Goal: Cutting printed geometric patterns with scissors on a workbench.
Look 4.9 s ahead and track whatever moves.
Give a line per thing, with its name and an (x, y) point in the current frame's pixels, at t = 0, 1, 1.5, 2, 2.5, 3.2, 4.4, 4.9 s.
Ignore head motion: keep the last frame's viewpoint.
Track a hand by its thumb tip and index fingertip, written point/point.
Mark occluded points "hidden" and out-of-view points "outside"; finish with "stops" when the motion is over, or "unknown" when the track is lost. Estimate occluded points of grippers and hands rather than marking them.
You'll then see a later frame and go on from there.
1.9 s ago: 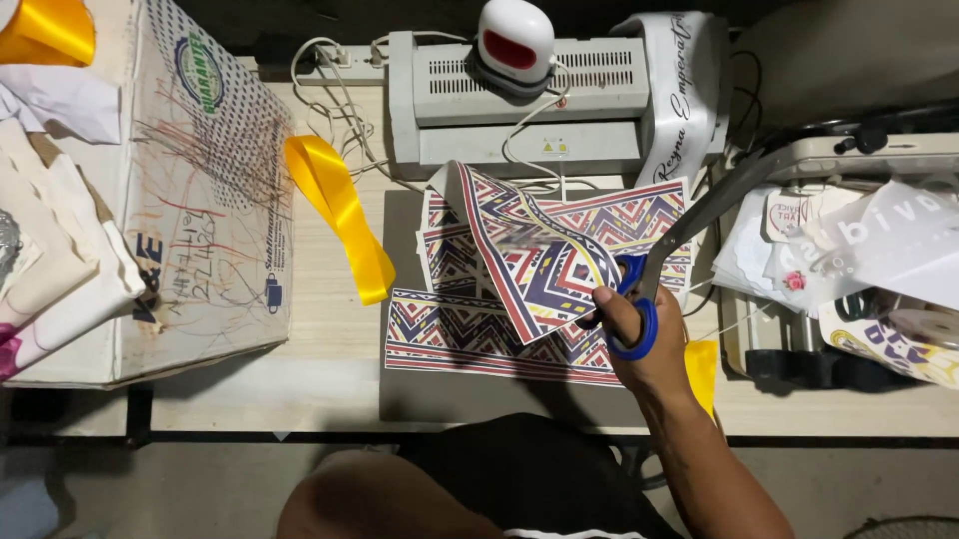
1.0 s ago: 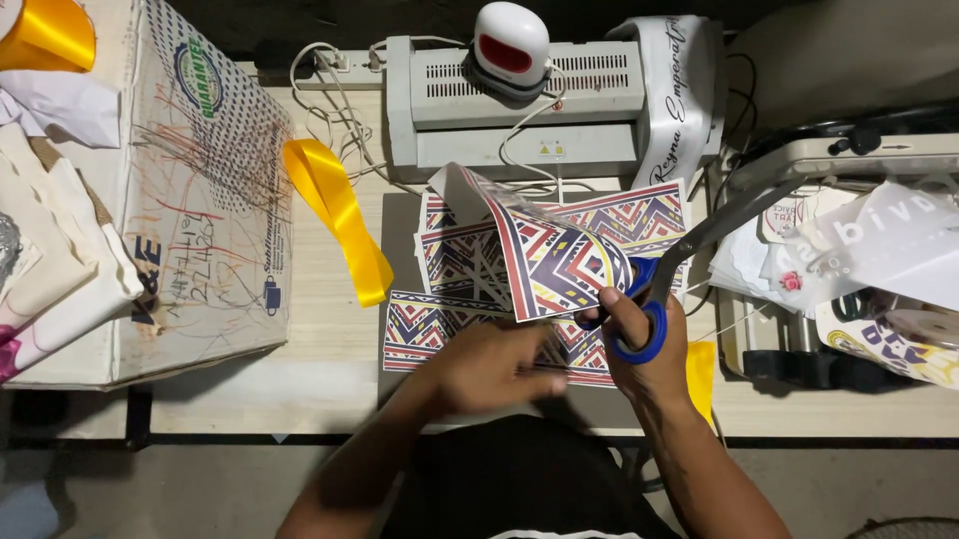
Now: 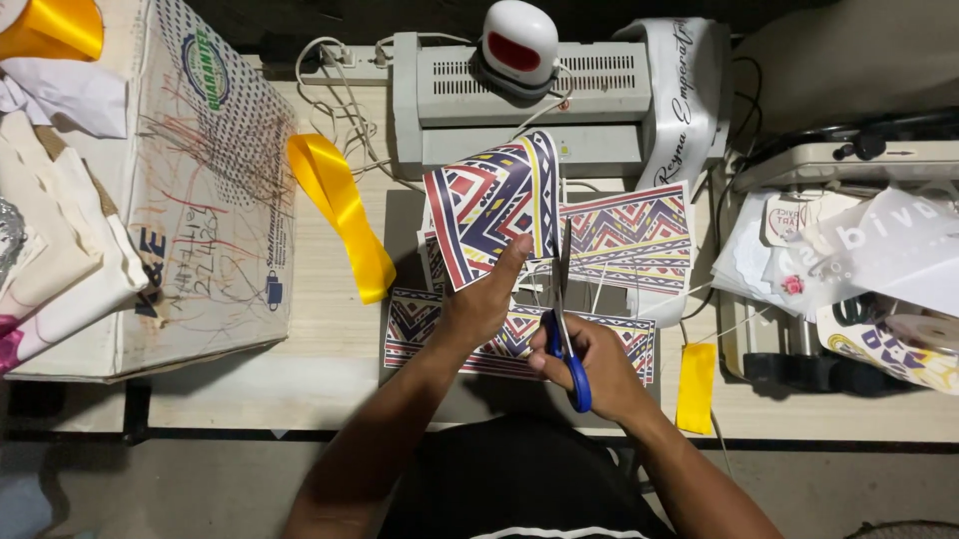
blue-handled scissors: (559, 307) (557, 306) (567, 303) (565, 304) (574, 305) (580, 306) (589, 336) (586, 340)
geometric-patterned paper strip: (494, 202) (495, 200) (505, 220) (505, 221) (514, 228) (519, 225) (520, 234) (519, 234)
left hand: (524, 244)/(530, 241) (523, 248)/(529, 240) (533, 278)/(539, 270) (530, 280)/(536, 274) (535, 303)/(541, 294) (497, 318)/(491, 282) (516, 272)/(509, 235) (512, 272)/(509, 241)
right hand: (531, 361)/(539, 354) (532, 353)/(541, 364) (537, 353)/(543, 355) (536, 345)/(546, 360) (542, 345)/(546, 348) (547, 336)/(544, 341) (555, 361)/(543, 325) (559, 363)/(544, 339)

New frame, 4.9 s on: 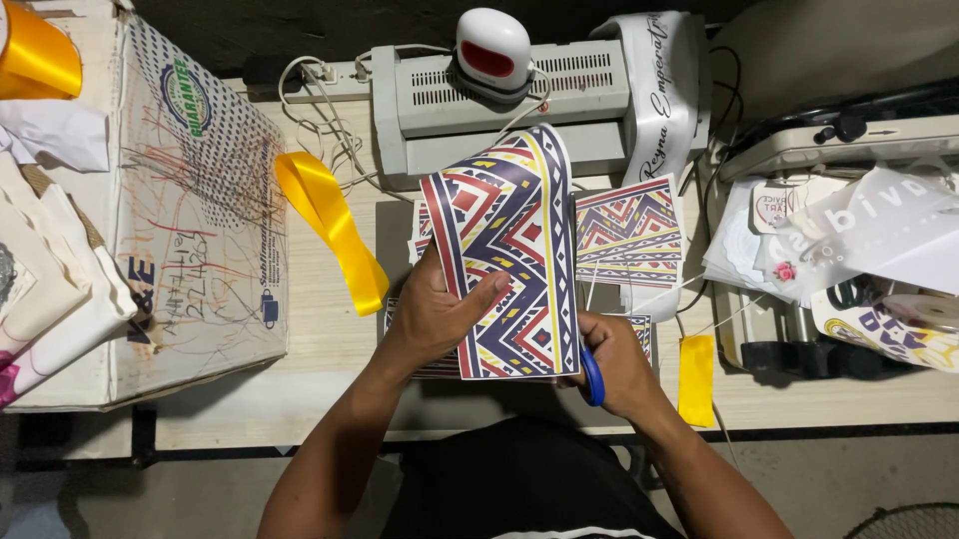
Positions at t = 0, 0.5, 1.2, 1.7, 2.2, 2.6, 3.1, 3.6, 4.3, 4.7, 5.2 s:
blue-handled scissors: (583, 341) (591, 338) (589, 352) (597, 375) (596, 375) (598, 377) (594, 374) (595, 358) (596, 371) stops
geometric-patterned paper strip: (506, 240) (519, 255) (514, 269) (509, 244) (508, 251) (509, 254) (508, 254) (520, 267) (511, 243) (504, 228) (504, 228)
left hand: (502, 278)/(497, 247) (514, 302)/(513, 269) (420, 239)/(477, 217) (505, 246)/(496, 212) (500, 269)/(494, 234) (503, 273)/(501, 243) (501, 273)/(501, 245) (513, 296)/(514, 268) (494, 216)/(495, 196) (500, 255)/(498, 225) (496, 256)/(492, 221)
right hand: (556, 367)/(542, 342) (550, 347)/(540, 320) (544, 349)/(540, 326) (546, 356)/(540, 335) (541, 367)/(538, 334) (542, 369)/(538, 334) (544, 359)/(537, 333) (546, 352)/(541, 328) (546, 355)/(541, 334) stops

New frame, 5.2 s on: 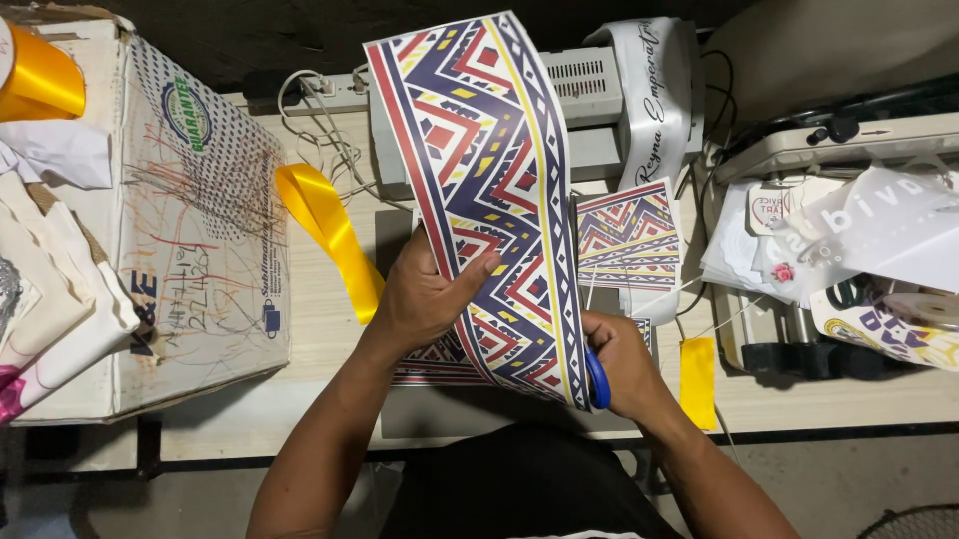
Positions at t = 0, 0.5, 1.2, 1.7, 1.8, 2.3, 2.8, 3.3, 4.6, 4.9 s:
blue-handled scissors: (596, 371) (596, 363) (593, 360) (599, 367) (601, 370) (597, 367) (601, 360) (601, 360) (610, 326) (610, 326)
geometric-patterned paper strip: (499, 232) (513, 247) (506, 256) (518, 265) (519, 267) (514, 267) (519, 278) (522, 281) (537, 304) (537, 305)
left hand: (491, 260)/(487, 226) (504, 280)/(506, 261) (449, 242)/(476, 191) (505, 244)/(491, 198) (503, 251)/(488, 203) (498, 252)/(486, 215) (503, 270)/(493, 238) (504, 275)/(496, 245) (528, 309)/(522, 265) (527, 309)/(522, 263)
right hand: (541, 366)/(538, 335) (543, 363)/(540, 323) (545, 348)/(538, 319) (543, 363)/(543, 331) (543, 361)/(541, 328) (545, 358)/(544, 331) (549, 350)/(548, 316) (548, 348)/(546, 316) (559, 332)/(559, 303) (558, 337)/(556, 297)

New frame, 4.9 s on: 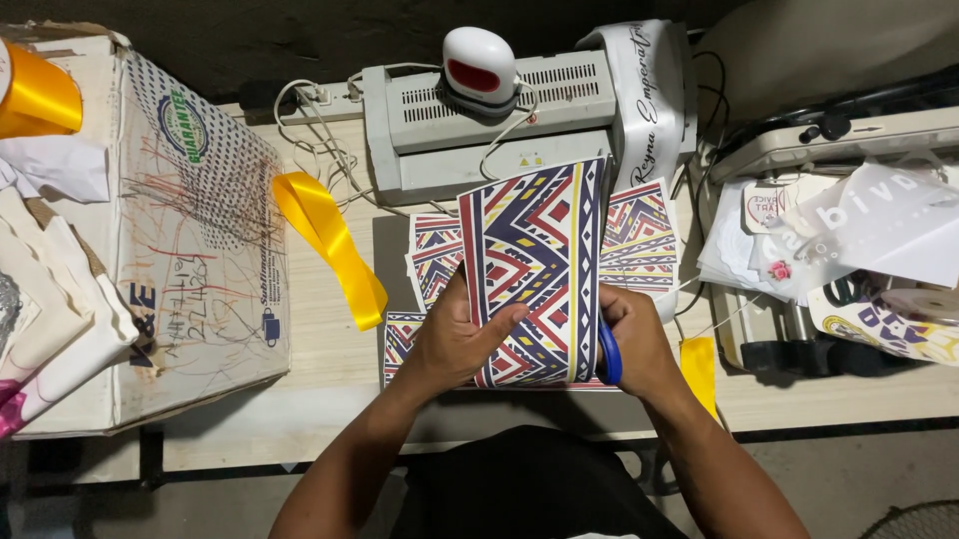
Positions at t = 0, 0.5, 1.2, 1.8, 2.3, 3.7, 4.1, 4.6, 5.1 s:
blue-handled scissors: (605, 326) (605, 332) (609, 306) (667, 318) (669, 310) (617, 303) (639, 298) (673, 273) (617, 277)
geometric-patterned paper strip: (532, 307) (530, 303) (368, 278) (511, 353) (496, 359) (473, 363) stops
geometric-patterned paper strip: (631, 216) (631, 216) (631, 216) (631, 216) (631, 216) (513, 234) (411, 235) (459, 262) (468, 290)
left hand: (522, 311)/(515, 266) (518, 311)/(510, 260) (325, 259)/(322, 246) (406, 373)/(401, 371) (403, 352)/(388, 336) (418, 223)/(412, 217) (342, 249)/(344, 230) (278, 237)/(265, 235) (512, 367)/(517, 355)
right hand: (554, 338)/(551, 299) (555, 333)/(552, 297) (584, 351)/(586, 335) (641, 337)/(647, 334) (643, 332)/(670, 321) (594, 330)/(611, 318) (610, 318)/(623, 314) (644, 274)/(644, 272) (588, 288)/(585, 289)

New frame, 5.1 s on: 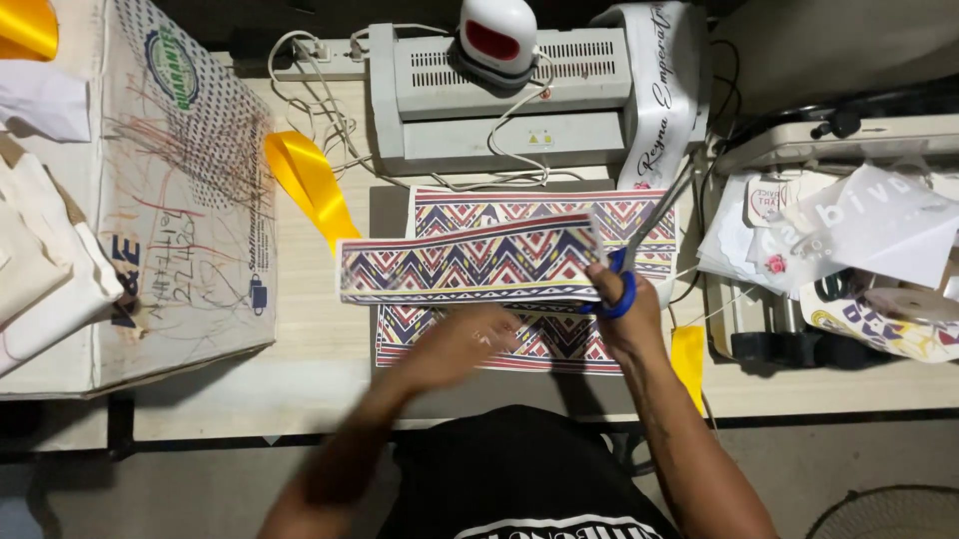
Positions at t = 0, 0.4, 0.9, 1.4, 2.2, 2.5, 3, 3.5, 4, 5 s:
blue-handled scissors: (626, 258) (621, 261) (618, 258) (610, 250) (548, 297) (549, 297) (551, 298) (552, 295) (551, 296) (559, 287)
geometric-patterned paper strip: (472, 262) (467, 260) (438, 255) (478, 256) (461, 218) (463, 218) (466, 222) (464, 221) (464, 223) (466, 241)
left hand: (515, 343)/(518, 331) (505, 289)/(528, 277) (483, 271)/(504, 251) (540, 294)/(540, 272) (518, 245)/(517, 228) (519, 247)/(520, 235) (522, 249)/(524, 237) (522, 249)/(524, 239) (522, 253)/(525, 242) (530, 276)/(536, 267)
right hand: (597, 268)/(592, 269) (584, 281)/(594, 288) (587, 282)/(589, 287) (573, 278)/(579, 279) (524, 349)/(531, 340) (524, 351)/(531, 341) (528, 349)/(534, 348) (528, 342)/(534, 350) (525, 346)/(535, 352) (530, 326)/(537, 340)

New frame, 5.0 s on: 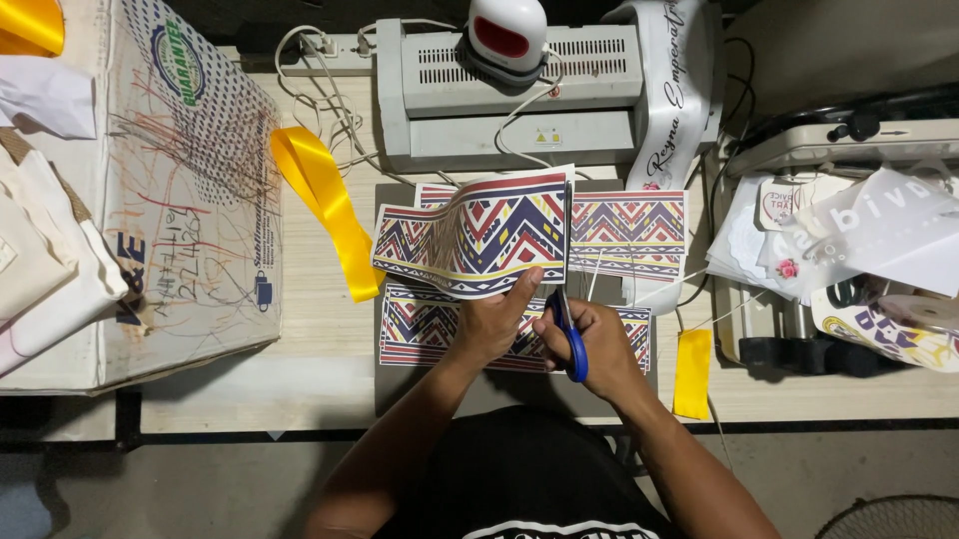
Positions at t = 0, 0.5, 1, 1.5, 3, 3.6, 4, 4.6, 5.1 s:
blue-handled scissors: (565, 284) (574, 280) (637, 260) (613, 258) (546, 300) (551, 298) (557, 295) (558, 295) (568, 292)
geometric-patterned paper strip: (472, 237) (479, 242) (511, 257) (513, 246) (474, 202) (485, 207) (494, 216) (495, 218) (506, 226)
left hand: (536, 273)/(542, 265) (543, 281)/(549, 277) (506, 308)/(523, 296) (543, 292)/(543, 268) (513, 246)/(513, 231) (517, 256)/(520, 242) (526, 273)/(529, 257) (525, 273)/(528, 262) (532, 298)/(538, 287)
right hand: (535, 324)/(542, 338) (541, 319)/(547, 331) (593, 286)/(588, 283) (569, 290)/(572, 285) (529, 351)/(530, 356) (525, 348)/(534, 355) (531, 340)/(539, 349) (531, 341)/(541, 350) (534, 328)/(543, 342)

